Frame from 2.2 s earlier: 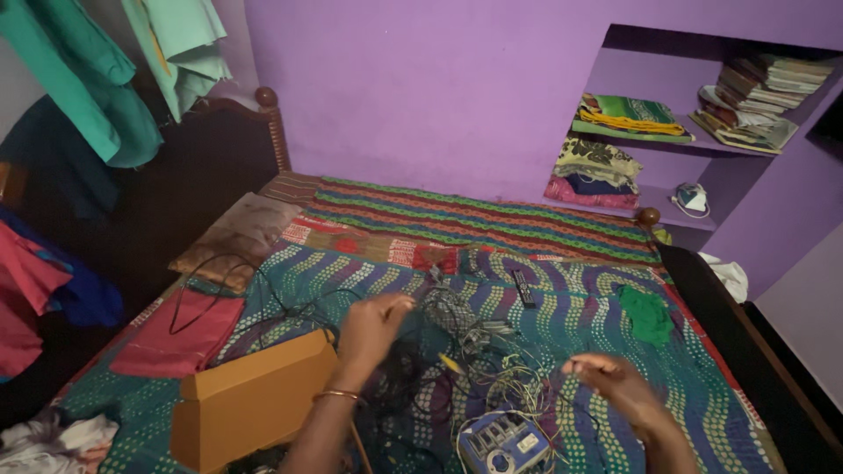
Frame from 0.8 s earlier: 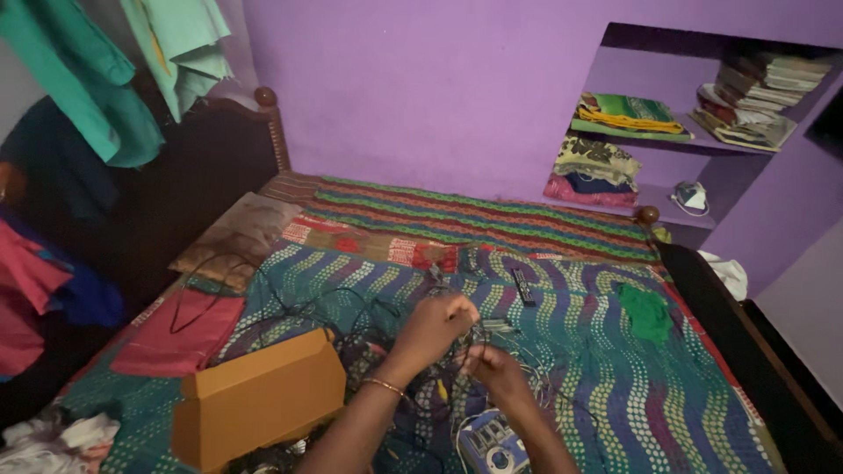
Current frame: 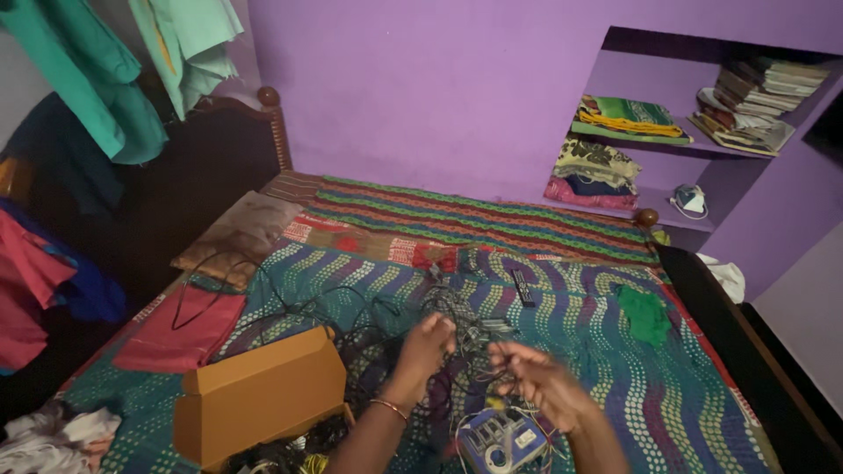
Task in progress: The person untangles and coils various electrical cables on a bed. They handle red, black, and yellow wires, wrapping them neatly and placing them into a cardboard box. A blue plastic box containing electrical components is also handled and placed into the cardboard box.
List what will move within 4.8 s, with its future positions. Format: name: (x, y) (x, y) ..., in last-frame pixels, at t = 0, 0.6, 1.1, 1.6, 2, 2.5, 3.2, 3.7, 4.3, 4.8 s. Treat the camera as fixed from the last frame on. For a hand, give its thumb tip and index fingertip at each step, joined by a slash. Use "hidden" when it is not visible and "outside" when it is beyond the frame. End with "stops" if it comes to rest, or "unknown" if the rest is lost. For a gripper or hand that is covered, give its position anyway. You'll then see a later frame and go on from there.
black cable with yellow and white plugs: (468, 349) (462, 337) (450, 330) (443, 318) (476, 337) (494, 353) (501, 338) (544, 330) (496, 362) (482, 368)
left hand: (451, 320)/(455, 327) (442, 301)/(449, 310) (433, 304)/(441, 305) (444, 298)/(445, 312) (465, 303)/(460, 301) (468, 377)/(472, 323) (488, 365)/(488, 374) (487, 346)/(488, 360) (471, 336)/(469, 341) (466, 331)/(462, 337)
right hand: (516, 353)/(497, 347) (493, 379)/(487, 375) (547, 349)/(535, 355) (586, 343)/(583, 332) (497, 344)/(480, 357) (518, 354)/(505, 368) (510, 330)/(494, 324) (566, 301)/(559, 303) (519, 361)/(496, 362) (497, 353)/(465, 363)

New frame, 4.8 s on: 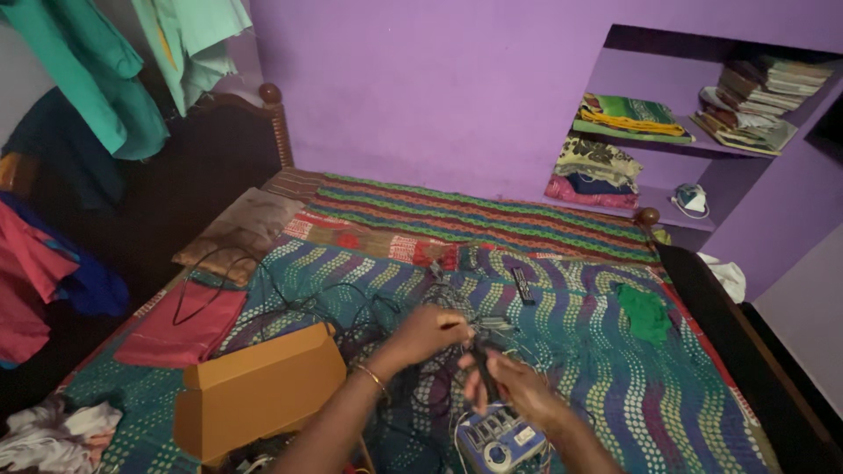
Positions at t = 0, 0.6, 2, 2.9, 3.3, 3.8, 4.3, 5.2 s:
black cable with yellow and white plugs: (482, 369) (481, 362) (466, 379) (305, 463) (304, 456) (318, 441) stops
left hand: (467, 331)/(463, 337) (470, 329)/(467, 334) (463, 373)/(463, 365) (292, 463)/(292, 468) (295, 466)/(289, 459) (303, 461)/(299, 448) (379, 413)/(381, 406) (442, 416)/(439, 409)
right hand: (497, 353)/(466, 363) (486, 355)/(465, 360) (473, 362)/(469, 377) (309, 444)/(314, 450) (309, 449)/(313, 439) (342, 430)/(345, 428) (412, 384)/(431, 367) (493, 417)/(505, 405)

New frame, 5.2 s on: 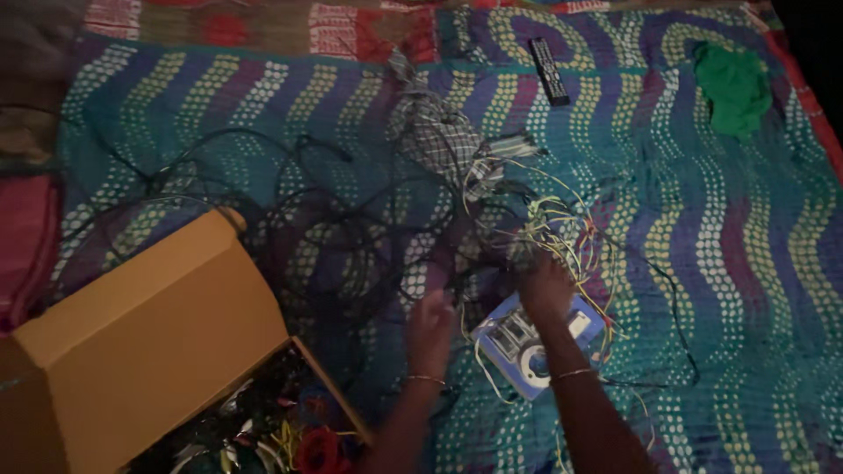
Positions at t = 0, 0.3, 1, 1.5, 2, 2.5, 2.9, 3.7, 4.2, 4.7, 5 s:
blue electrical switchboard box: (537, 340) (537, 340) (537, 332) (571, 340) hidden hidden hidden hidden hidden hidden hidden
long multicolored spliced wire: (573, 244) (573, 244) (573, 244) (573, 244) (553, 255) (570, 219) (571, 63) (537, 235) (449, 207) (492, 282) (511, 229)
left hand: (450, 309)/(442, 294) (460, 335)/(457, 325) (510, 343)/(503, 347) (561, 342)/(527, 312) unknown
right hand: (516, 278)/(531, 258) (526, 333)/(539, 313) (547, 409)/(573, 381) (571, 429)/(584, 391) (681, 314)/(707, 248) (766, 296)/(714, 291) unknown

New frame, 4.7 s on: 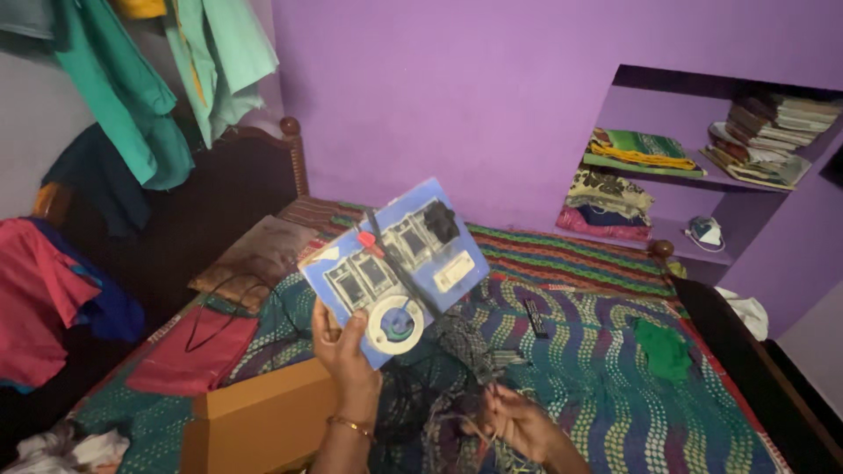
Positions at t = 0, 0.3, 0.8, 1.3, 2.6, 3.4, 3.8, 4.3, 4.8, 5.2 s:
blue electrical switchboard box: (395, 270) (376, 255) (365, 247) (474, 262) (383, 258) (466, 354) (404, 317) (362, 430) (351, 446) (353, 439)
long multicolored spliced wire: (472, 415) (492, 399) (506, 408) (465, 278) (436, 337) (445, 319) (455, 374) outside outside outside
left hand: (359, 310)/(331, 283) (356, 308)/(305, 276) (326, 300)/(303, 274) (401, 301)/(391, 267) (336, 292)/(320, 272) (382, 361)/(391, 309) (346, 345)/(351, 325) (325, 465)/(335, 459) outside outside/(402, 462)
right hand: (493, 393)/(489, 393) (498, 428)/(500, 425) (555, 450)/(560, 431) (412, 372)/(411, 342) (474, 401)/(452, 415) (479, 341)/(476, 346) (456, 394)/(453, 394) (450, 467)/(449, 466) outside (463, 467)/(448, 472)

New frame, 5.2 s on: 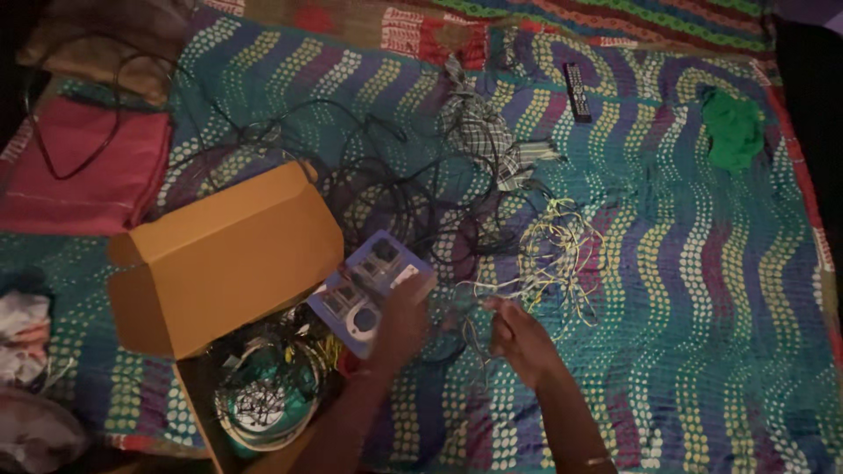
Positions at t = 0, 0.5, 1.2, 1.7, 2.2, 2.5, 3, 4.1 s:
long multicolored spliced wire: (494, 292) (479, 300) (465, 298) (501, 293) (465, 293) (488, 306) (453, 319) (464, 299)
left hand: (427, 308)/(424, 289) (454, 296)/(452, 298) (448, 301)/(439, 310) (408, 289)/(404, 296) (427, 303)/(422, 310) (406, 294)/(404, 292) (438, 314)/(437, 316) (441, 296)/(437, 295)
right hand: (509, 303)/(488, 305) (536, 296)/(518, 309) (460, 326)/(455, 320) (743, 385)/(747, 378) (476, 300)/(482, 297) (594, 325)/(582, 325) (662, 304)/(681, 281) (479, 299)/(469, 302)

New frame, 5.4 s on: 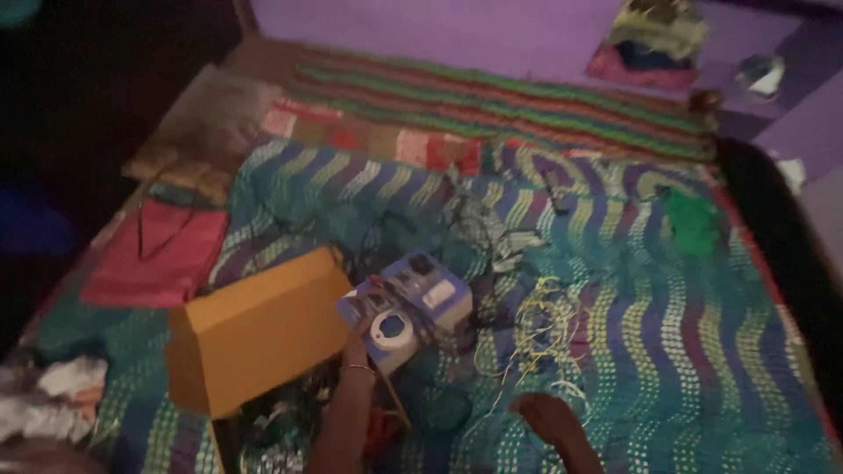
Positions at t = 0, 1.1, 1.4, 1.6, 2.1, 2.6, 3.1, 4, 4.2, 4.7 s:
blue electrical switchboard box: (406, 309) (726, 417) (510, 253) (490, 286) (690, 367) (483, 309) (643, 370) (476, 249) (515, 294) (651, 435)
long multicolored spliced wire: (494, 375) (554, 294) (505, 287) (547, 338) (530, 283) (551, 329) (522, 292) (473, 253) (522, 287) (623, 387)
left hand: (365, 314)/(375, 311) (542, 376)/(534, 292) (451, 277)/(400, 259) (460, 308)/(398, 283) (505, 374)/(491, 297) (451, 346)/(391, 291) (500, 382)/(498, 315) (384, 294)/(345, 255) (453, 307)/(398, 268) (487, 398)/(491, 318)
right hand: (518, 407)/(512, 408) (609, 272)/(592, 270) (585, 361)/(565, 362) (707, 405)/(689, 390) (587, 302)/(570, 302) (703, 316)/(692, 305) (589, 287)/(567, 286) (612, 394)/(594, 394) (675, 427)/(662, 403) (702, 318)/(687, 284)

